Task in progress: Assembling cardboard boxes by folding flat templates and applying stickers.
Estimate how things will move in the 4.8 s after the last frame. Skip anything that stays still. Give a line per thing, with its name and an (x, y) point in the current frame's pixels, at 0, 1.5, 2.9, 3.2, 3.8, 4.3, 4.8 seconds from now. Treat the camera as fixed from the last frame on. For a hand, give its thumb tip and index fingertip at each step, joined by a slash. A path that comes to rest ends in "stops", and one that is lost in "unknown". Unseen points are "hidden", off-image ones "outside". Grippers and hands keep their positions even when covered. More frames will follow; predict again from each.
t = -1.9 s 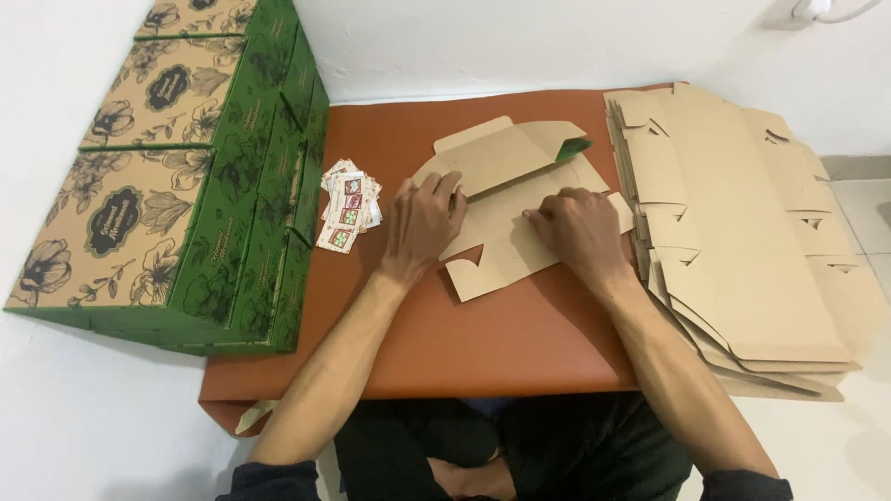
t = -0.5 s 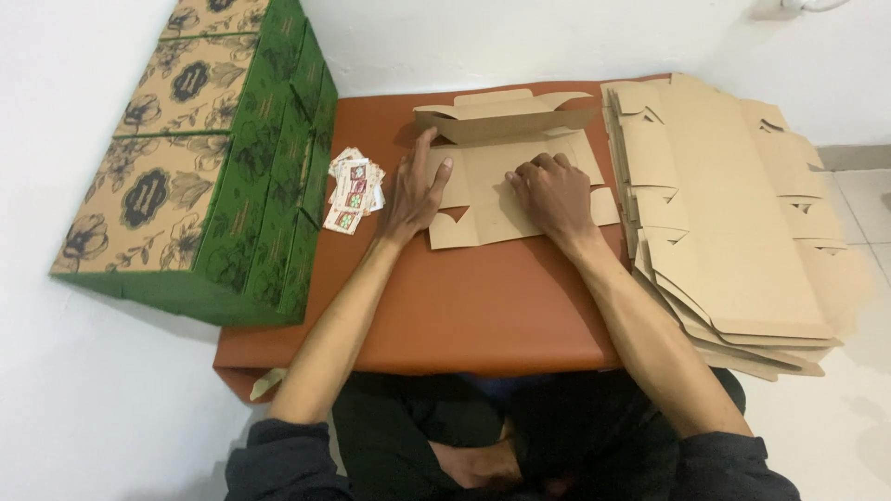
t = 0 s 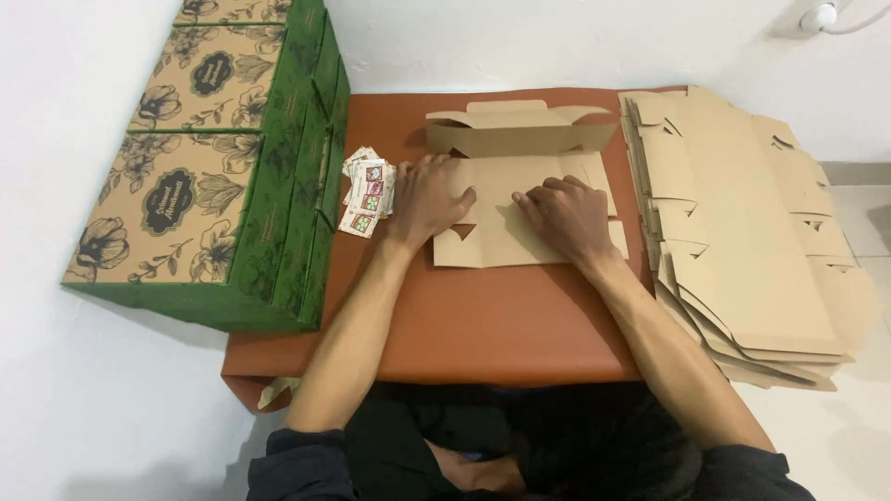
left hand: (474, 190)/(461, 164) (499, 244)/(498, 192) (498, 239)/(505, 212) (523, 270)/(524, 242) (517, 279)/(524, 251) (519, 277)/(528, 247) (435, 265)/(423, 238)
right hand: (518, 192)/(533, 202) (593, 185)/(577, 163) (565, 276)/(552, 276) (568, 272)/(553, 272) (563, 278)/(563, 269) (567, 282)/(549, 272) (545, 283)/(530, 271)

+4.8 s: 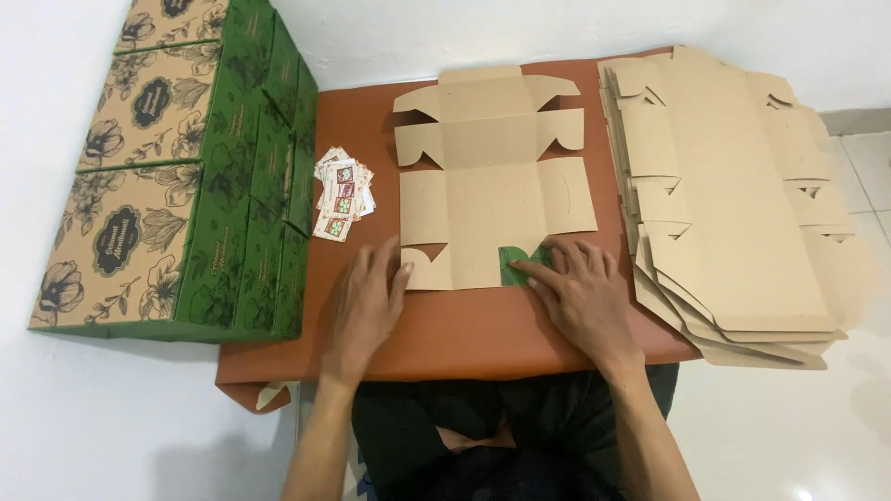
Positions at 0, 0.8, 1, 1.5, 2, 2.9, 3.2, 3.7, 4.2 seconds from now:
brown and green cardboard box template: (491, 181) (491, 178) (492, 177) (493, 178) (495, 172) (502, 176) (500, 181) (494, 199) (497, 199)
left hand: (410, 268)/(398, 239) (505, 312)/(483, 265) (506, 315)/(483, 266) (494, 303)/(483, 260) (499, 308)/(482, 260) (478, 290)/(471, 249) (492, 301)/(490, 254) (486, 280)/(474, 278) (500, 278)/(495, 232)
right hand: (529, 279)/(514, 266) (521, 280)/(513, 271) (509, 287)/(507, 261) (506, 290)/(494, 273) (502, 288)/(493, 269) (528, 292)/(535, 245) (514, 304)/(524, 246) (535, 271)/(544, 272) (526, 263)/(513, 236)

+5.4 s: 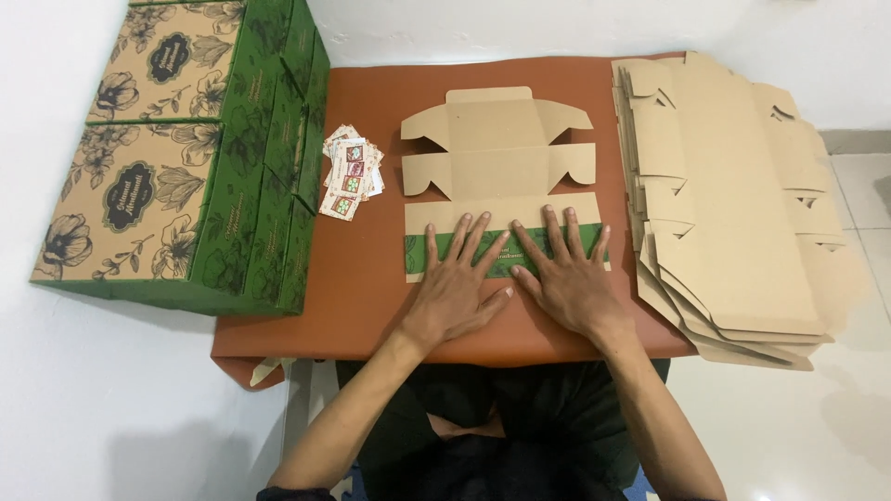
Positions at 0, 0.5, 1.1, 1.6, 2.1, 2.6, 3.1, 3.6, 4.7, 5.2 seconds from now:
brown and green cardboard box template: (500, 192) (499, 191) (499, 192) (508, 198) (498, 214) stops
left hand: (511, 289)/(507, 233) (510, 290)/(504, 232) (507, 278)/(497, 228) (513, 292)/(497, 266) (504, 296)/(493, 258) (503, 296)/(495, 256) (504, 295)/(518, 259) (500, 293)/(511, 264) (497, 292)/(508, 262) (500, 300)/(511, 270)
right hand: (514, 267)/(517, 229) (510, 265)/(514, 225) (507, 265)/(515, 226) (560, 286)/(563, 276) (543, 262)/(575, 216) (566, 242)/(582, 204) (538, 260)/(521, 247) (551, 244)/(541, 223) (551, 269)/(545, 247) (549, 273)/(546, 246)

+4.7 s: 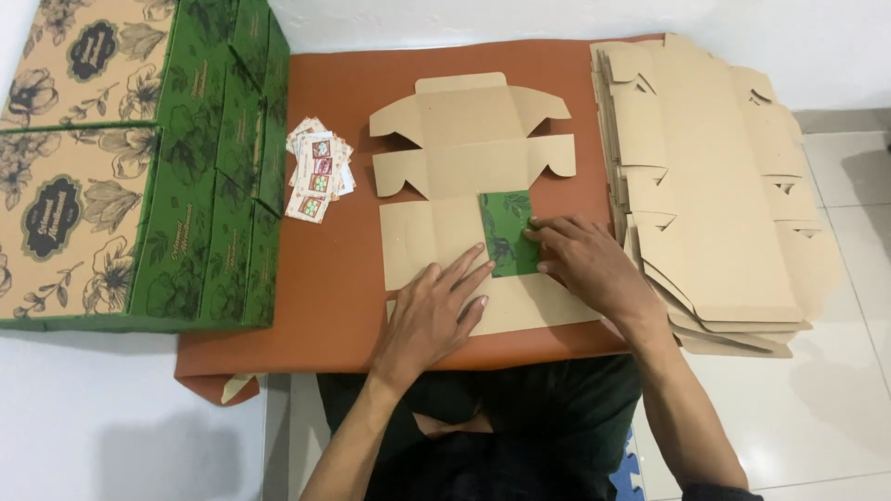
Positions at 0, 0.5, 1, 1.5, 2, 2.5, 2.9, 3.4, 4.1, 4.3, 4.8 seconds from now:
brown and green cardboard box template: (477, 206) (483, 210) (482, 211) (486, 210) (486, 209) (485, 209) (484, 210) (481, 207) (488, 213) (490, 212) (487, 222)
left hand: (483, 295)/(494, 262) (487, 305)/(498, 271) (442, 271)/(450, 243) (413, 226)/(397, 193) (469, 274)/(480, 245) (444, 244)/(444, 212) (449, 253)/(446, 227) (444, 287)/(444, 238) (478, 286)/(448, 221) (449, 275)/(437, 238) (420, 280)/(412, 247)
right hand: (538, 267)/(532, 244) (536, 272)/(532, 243) (508, 251)/(501, 223) (513, 246)/(501, 220) (512, 252)/(488, 225) (491, 266)/(481, 237) (488, 266)/(480, 238) (488, 265)/(480, 240) (532, 226)/(518, 192) (560, 156)/(572, 112) (577, 132)/(570, 119)

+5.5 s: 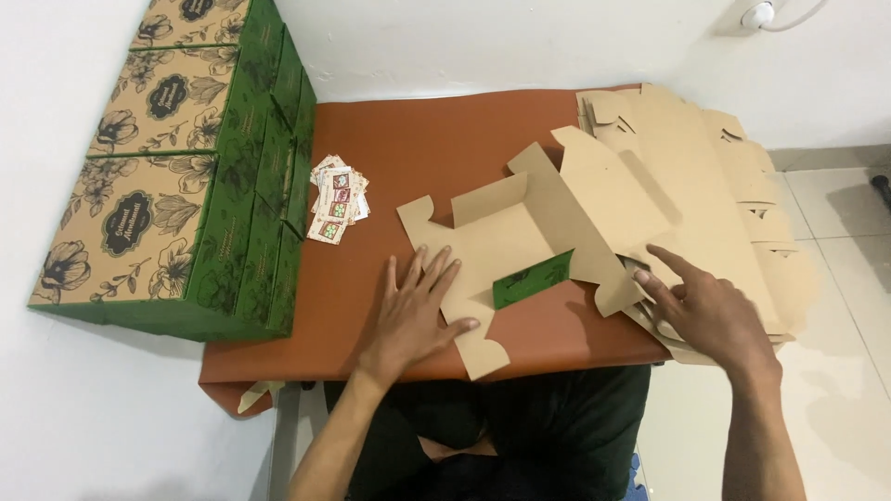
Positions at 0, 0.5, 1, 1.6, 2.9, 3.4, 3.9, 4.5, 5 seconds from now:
brown and green cardboard box template: (536, 237) (546, 217) (535, 220) (536, 221) (536, 215) (533, 214) (533, 214) (530, 212) (524, 207)
left hand: (477, 324)/(454, 262) (427, 324)/(460, 290) (408, 318)/(449, 295) (436, 279)/(448, 267) (490, 256)/(484, 247) (494, 269)/(485, 248) (487, 265)/(484, 251) (485, 258)/(484, 245) (485, 259)/(484, 243)
right hand: (634, 278)/(652, 256) (526, 264)/(521, 250) (502, 254)/(503, 251) (501, 256)/(497, 250) (506, 263)/(495, 250) (506, 265)/(494, 239) (538, 254)/(520, 219) (558, 266)/(550, 251) (530, 251)/(530, 239)

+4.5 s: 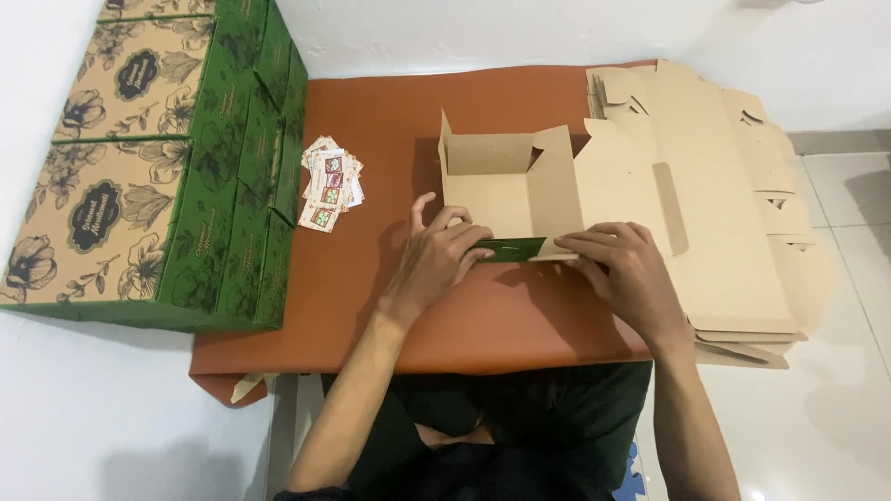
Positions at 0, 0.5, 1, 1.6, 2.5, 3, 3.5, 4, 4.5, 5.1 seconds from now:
brown and green cardboard box template: (540, 202) (533, 196) (530, 193) (524, 193) (501, 194) (481, 216) (473, 196) (459, 146) stops
left hand: (490, 251)/(489, 236) (490, 251)/(490, 234) (491, 251)/(489, 238) (489, 250)/(488, 239) (500, 264)/(495, 234) (421, 251)/(459, 241) (466, 231)/(467, 226) (456, 186)/(468, 180) (460, 194)/(475, 158) (464, 191)/(479, 144)
right hand: (569, 262)/(560, 244) (538, 244)/(539, 231) (532, 247)/(532, 237) (517, 254)/(518, 235) (510, 242)/(506, 237) (576, 226)/(556, 209) (571, 169)/(529, 153) (546, 185)/(507, 167) (514, 180)/(527, 174) (515, 183)/(525, 173)

